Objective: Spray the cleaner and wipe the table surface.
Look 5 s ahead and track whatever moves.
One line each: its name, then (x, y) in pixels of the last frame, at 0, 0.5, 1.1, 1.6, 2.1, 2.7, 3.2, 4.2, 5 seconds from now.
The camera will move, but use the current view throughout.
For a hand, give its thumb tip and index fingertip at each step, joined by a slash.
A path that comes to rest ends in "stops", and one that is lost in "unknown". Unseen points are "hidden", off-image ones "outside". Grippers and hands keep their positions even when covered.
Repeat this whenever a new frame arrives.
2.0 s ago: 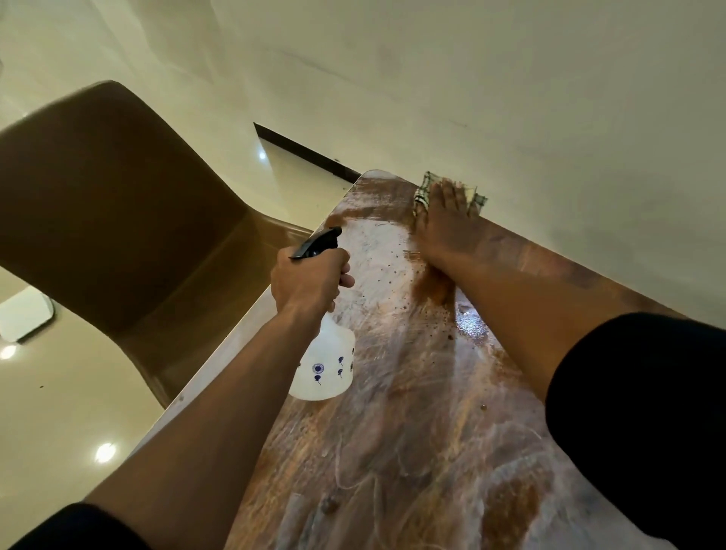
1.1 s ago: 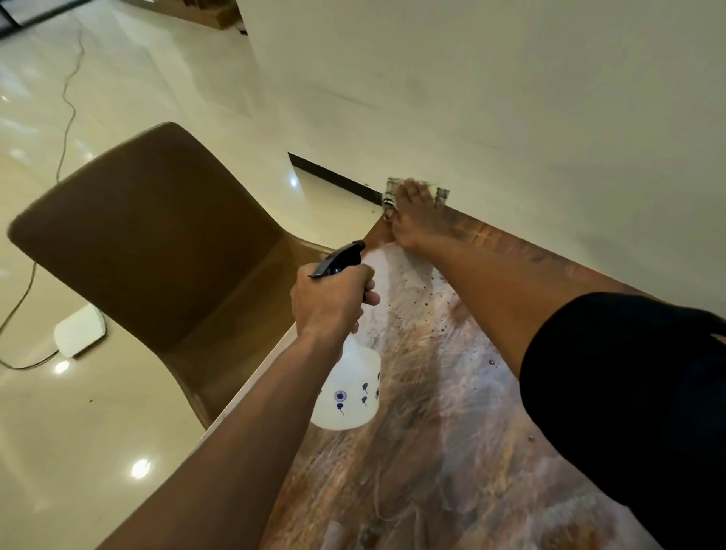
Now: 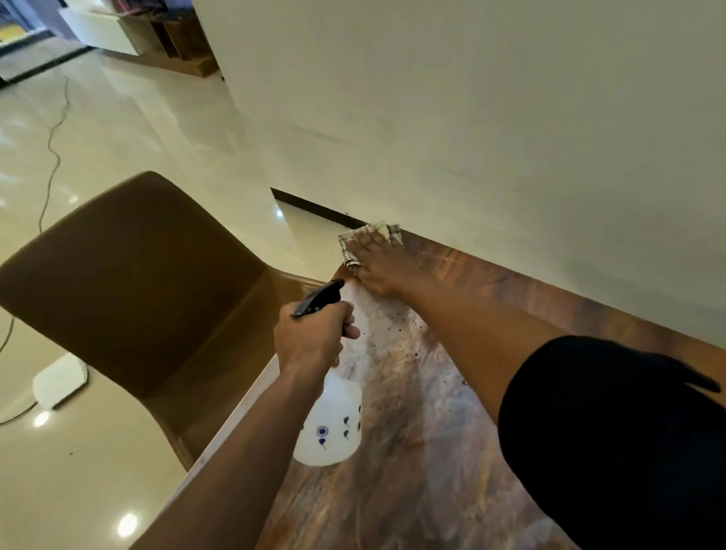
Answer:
white spray bottle with black nozzle: (334, 404) (341, 441) (299, 484) (266, 543) outside (263, 535) (261, 527) outside outside
folded checkered cloth: (370, 243) (496, 270) (331, 302) (461, 294) (395, 321) (346, 317) (394, 271) (476, 336) (461, 359)
left hand: (346, 306)/(324, 305) (358, 333)/(347, 332) (311, 366)/(303, 368) (279, 408)/(261, 412) (284, 442)/(272, 436) (289, 418)/(291, 423) (282, 411)/(288, 418) (310, 455)/(303, 447) outside
right hand: (358, 264)/(353, 234) (459, 276)/(489, 255) (319, 331)/(319, 294) (434, 317)/(445, 283) (380, 350)/(383, 310) (329, 349)/(326, 308) (377, 291)/(381, 258) (445, 361)/(459, 321) (441, 389)/(442, 343)

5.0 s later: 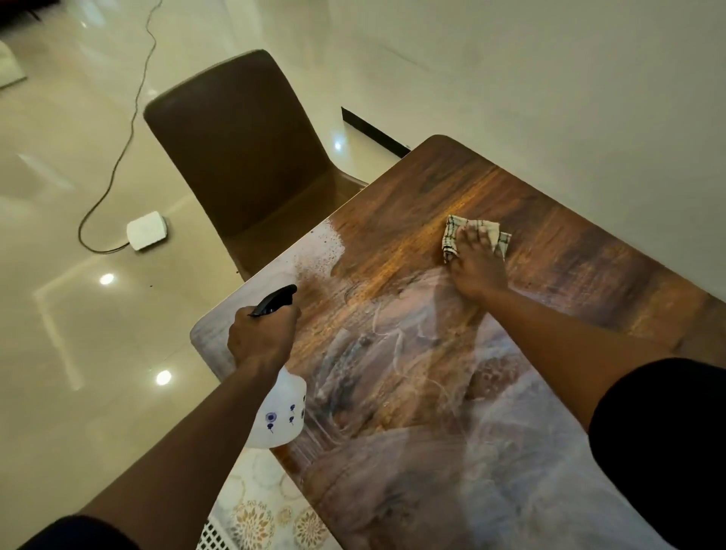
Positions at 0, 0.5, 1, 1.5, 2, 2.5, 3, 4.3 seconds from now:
white spray bottle with black nozzle: (282, 394) (240, 401) (234, 407) (213, 422) (215, 444) (197, 468) (188, 470) (194, 497)
folded checkered cloth: (475, 239) (313, 253) (332, 219) (246, 289) (321, 262) (230, 315) (292, 252) (265, 312)
left hand: (294, 301)/(285, 308) (252, 321)/(255, 324) (243, 325)/(246, 332) (212, 333)/(212, 340) (223, 353)/(228, 356) (194, 377)/(198, 375) (186, 377)/(189, 374) (188, 400)/(193, 400)
right hand: (454, 257)/(464, 227) (301, 278)/(298, 244) (323, 237)/(321, 209) (241, 326)/(226, 289) (311, 285)/(309, 250) (223, 349)/(211, 311) (280, 273)/(279, 241) (255, 342)/(246, 303)

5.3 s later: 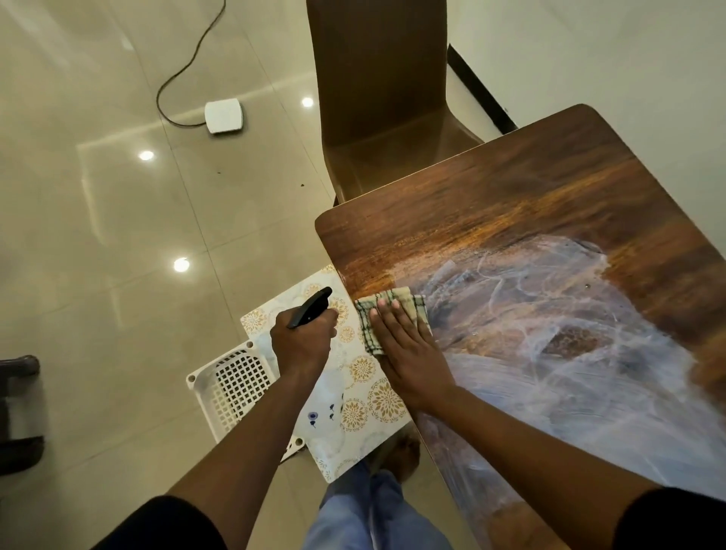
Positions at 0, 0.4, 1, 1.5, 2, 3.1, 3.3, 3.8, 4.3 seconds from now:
white spray bottle with black nozzle: (320, 391) (313, 388) (330, 432) (347, 471) outside outside outside outside outside
folded checkered cloth: (391, 318) (345, 243) (379, 297) (400, 332) (432, 383) (441, 419) (448, 431) outside (500, 524)
left hand: (330, 310)/(329, 308) (329, 310)/(331, 314) (354, 350)/(348, 366) (376, 390)/(364, 408) (401, 478)/(388, 499) (416, 510)/(406, 533) (424, 511)/(416, 530) (441, 547)/outside outside
right hand: (380, 352)/(379, 312) (336, 272)/(331, 236) (370, 332)/(367, 293) (388, 368)/(389, 326) (425, 427)/(420, 382) (429, 459)/(429, 412) (431, 470)/(435, 423) outside outside/(488, 510)

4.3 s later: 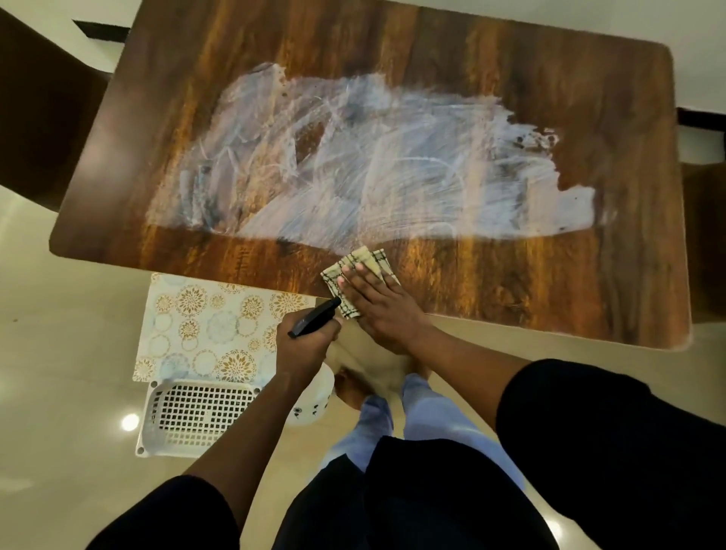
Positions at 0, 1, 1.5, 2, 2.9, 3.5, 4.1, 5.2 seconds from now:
white spray bottle with black nozzle: (313, 386) (428, 342) (444, 322) (451, 281) (466, 253) (514, 233) (519, 221) (493, 210)
folded checkered cloth: (360, 279) (469, 259) (609, 222) (497, 260) (531, 200) (657, 193) (596, 159) (579, 128)
left hand: (336, 321)/(335, 333) (455, 276)/(445, 283) (472, 262)/(465, 275) (484, 218)/(488, 196) (500, 199)/(508, 187) (542, 179)/(551, 174) (536, 171)/(553, 164) (505, 157)/(515, 150)
right hand: (361, 316)/(348, 280) (452, 291)/(453, 253) (584, 238)/(602, 210) (485, 291)/(480, 256) (510, 218)/(517, 193) (626, 201)/(653, 180) (580, 177)/(587, 151) (553, 147)/(570, 120)

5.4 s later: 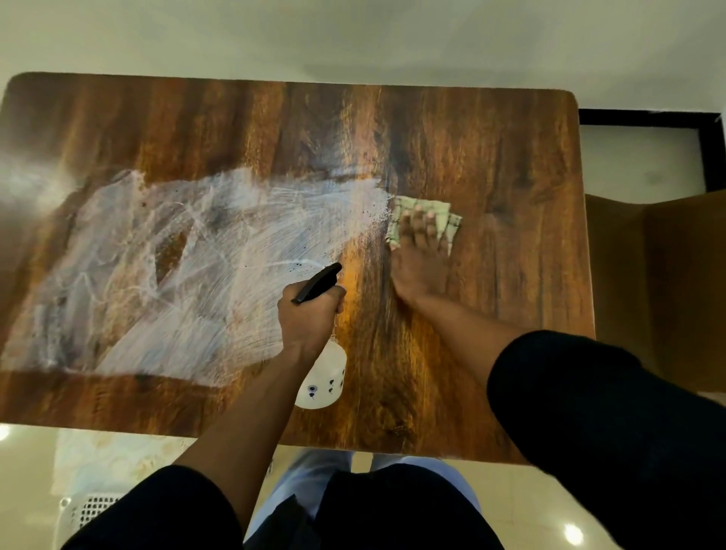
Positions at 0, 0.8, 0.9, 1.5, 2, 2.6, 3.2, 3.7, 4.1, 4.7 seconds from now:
white spray bottle with black nozzle: (321, 364) (287, 357) (275, 351) (213, 325) (201, 321) (178, 351) (177, 399) (177, 440) (206, 462) (182, 464)
folded checkered cloth: (423, 223) (400, 210) (346, 223) (398, 178) (330, 186) (257, 247) (293, 286) (353, 293) (280, 359) (296, 312)
left hand: (338, 290)/(342, 289) (302, 282)/(307, 266) (290, 278)/(297, 270) (239, 255)/(244, 235) (225, 249)/(226, 227) (205, 280)/(209, 279) (214, 319)/(208, 303) (207, 353)/(203, 354) (223, 378)/(233, 373) (194, 378)/(193, 355)
right hand: (394, 246)/(410, 212) (366, 230)/(387, 200) (317, 249)/(329, 216) (370, 198)/(389, 168) (320, 211)/(324, 175) (255, 287)/(247, 252) (264, 310)/(284, 274) (341, 322)/(341, 282) (273, 402)/(261, 362) (274, 343)/(282, 303)

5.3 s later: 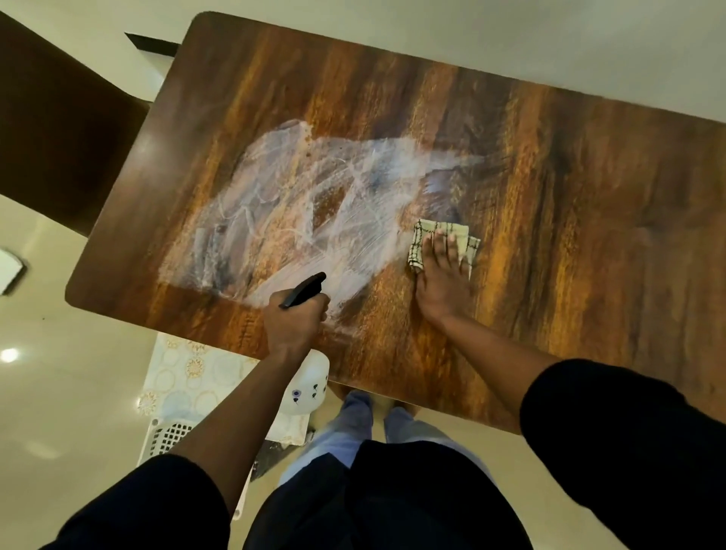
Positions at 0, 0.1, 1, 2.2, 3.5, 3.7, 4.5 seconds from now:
white spray bottle with black nozzle: (306, 373) (303, 373) (268, 330) (316, 281) (265, 280) (240, 282) (210, 305)
folded checkered cloth: (444, 246) (416, 260) (394, 255) (410, 169) (319, 144) (255, 183) (209, 183)
left hand: (325, 295)/(324, 284) (319, 296)/(315, 283) (292, 258)/(297, 249) (336, 218)/(341, 222) (265, 211)/(266, 198) (240, 217)/(244, 217) (206, 237)/(193, 238)
right hand: (422, 270)/(431, 235) (392, 287)/(400, 252) (373, 279)/(381, 246) (402, 196)/(403, 162) (307, 175)/(304, 145) (253, 217)/(243, 196) (205, 211)/(196, 186)

